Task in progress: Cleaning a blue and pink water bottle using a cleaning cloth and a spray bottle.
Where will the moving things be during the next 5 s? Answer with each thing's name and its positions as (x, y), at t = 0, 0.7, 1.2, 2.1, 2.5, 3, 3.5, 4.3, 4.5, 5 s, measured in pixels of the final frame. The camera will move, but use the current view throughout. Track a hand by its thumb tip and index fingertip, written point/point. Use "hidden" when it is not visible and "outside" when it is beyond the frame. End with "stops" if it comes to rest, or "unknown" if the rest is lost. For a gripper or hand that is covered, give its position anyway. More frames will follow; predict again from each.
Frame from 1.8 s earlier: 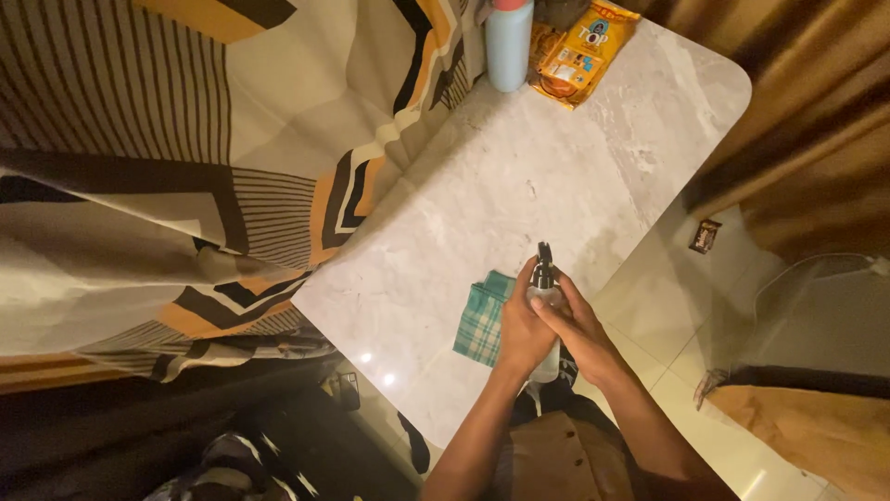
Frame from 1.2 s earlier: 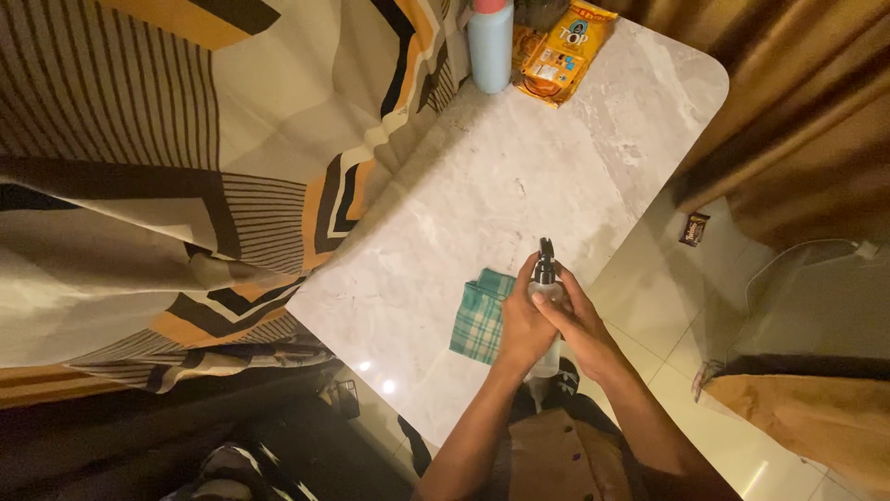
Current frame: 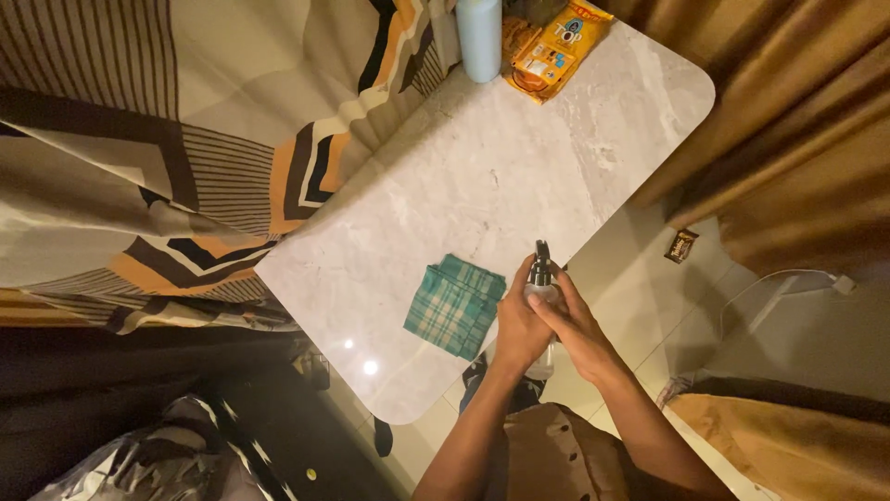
clear spray bottle with black nozzle: (542, 295) (538, 299) (529, 301) (517, 310) (529, 316) (560, 330) (565, 331) (533, 331) (517, 334) (487, 338)
left hand: (560, 299)/(535, 254) (554, 307)/(534, 258) (544, 313)/(529, 259) (532, 320)/(523, 268) (543, 329)/(534, 273) (578, 342)/(571, 289) (582, 345)/(569, 292) (549, 345)/(551, 295) (532, 349)/(536, 301) (499, 353)/(496, 299)
right hand: (537, 299)/(547, 267) (533, 301)/(550, 273) (521, 303)/(539, 273) (510, 309)/(536, 285) (520, 315)/(544, 288) (553, 330)/(574, 302) (557, 332)/(578, 308) (527, 331)/(549, 306) (512, 332)/(535, 307) (480, 338)/(503, 316)

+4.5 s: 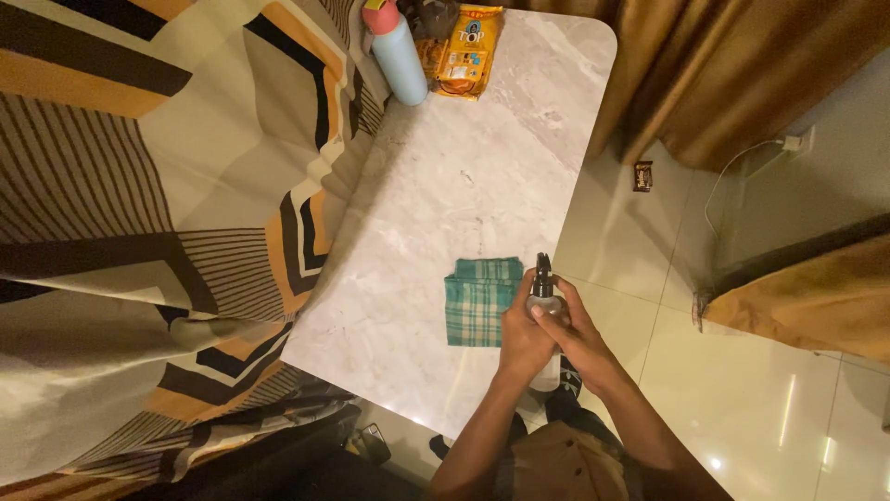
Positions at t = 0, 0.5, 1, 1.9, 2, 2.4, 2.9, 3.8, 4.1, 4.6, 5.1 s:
clear spray bottle with black nozzle: (544, 306) (519, 323) (509, 332) (514, 335) (515, 337) (512, 339) (509, 335) (467, 344) (449, 340) (414, 336) (391, 341)
left hand: (563, 312)/(546, 269) (536, 330)/(511, 285) (523, 338)/(502, 290) (527, 339)/(503, 298) (530, 340)/(505, 299) (527, 341)/(500, 299) (526, 339)/(493, 297) (479, 354)/(460, 306) (462, 347)/(454, 317) (424, 346)/(406, 294) (399, 349)/(391, 300)
right hand: (538, 307)/(547, 278) (513, 325)/(524, 299) (502, 333)/(515, 307) (508, 340)/(516, 309) (509, 343)/(516, 310) (508, 343)/(513, 314) (504, 341)/(510, 307) (462, 349)/(484, 313) (441, 344)/(466, 307) (407, 341)/(435, 308) (382, 345)/(411, 312)

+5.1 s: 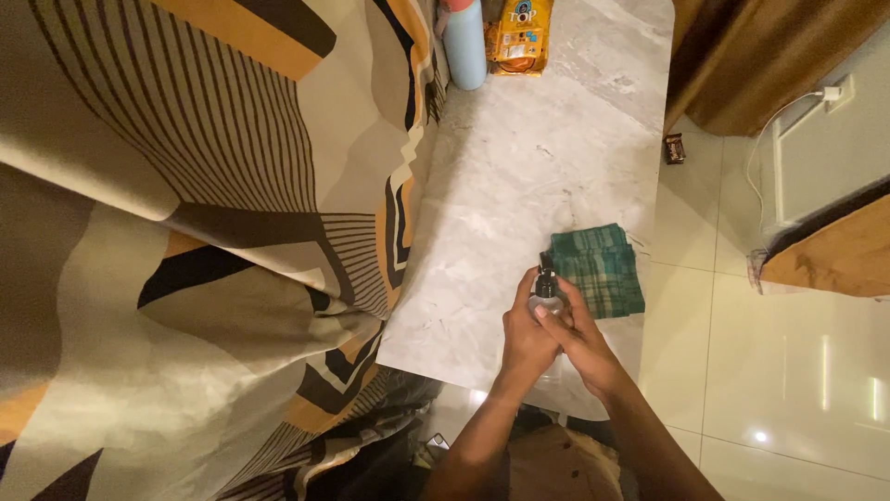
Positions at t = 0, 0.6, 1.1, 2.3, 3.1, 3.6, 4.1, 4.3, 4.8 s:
clear spray bottle with black nozzle: (547, 306) (559, 294) (575, 288) (532, 299) (477, 310) (455, 318) (442, 312) (441, 310) (457, 298)
left hand: (567, 309)/(538, 265) (582, 297)/(555, 260) (597, 291)/(562, 248) (551, 301)/(526, 265) (493, 316)/(466, 268) (471, 322)/(446, 275) (457, 316)/(440, 275) (457, 315)/(435, 273) (473, 299)/(444, 259)
right hand: (542, 310)/(549, 278) (558, 296)/(564, 270) (570, 293)/(567, 265) (529, 303)/(535, 274) (472, 315)/(483, 282) (451, 321)/(463, 291) (437, 316)/(452, 287) (437, 315)/(451, 285) (452, 301)/(459, 272)

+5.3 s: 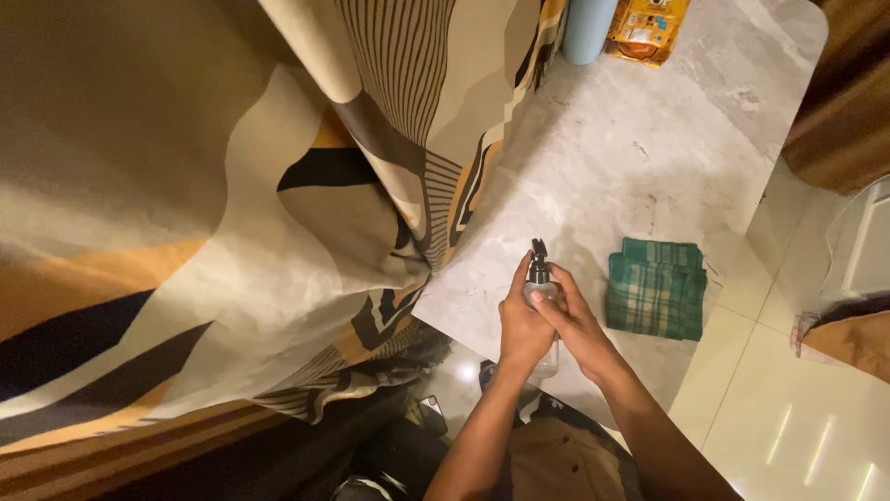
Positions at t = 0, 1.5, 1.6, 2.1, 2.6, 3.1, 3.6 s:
clear spray bottle with black nozzle: (541, 292) (490, 308) (489, 307) (490, 306) (485, 304) (487, 305) (524, 267)
left hand: (559, 297)/(532, 252) (505, 318)/(487, 268) (505, 317)/(487, 268) (507, 318)/(494, 267) (499, 315)/(490, 264) (502, 318)/(493, 271) (518, 276)/(527, 242)
right hand: (538, 295)/(543, 268) (484, 312)/(502, 283) (484, 311)/(500, 283) (483, 309)/(504, 281) (477, 306)/(499, 279) (475, 310)/(491, 281) (511, 272)/(524, 249)

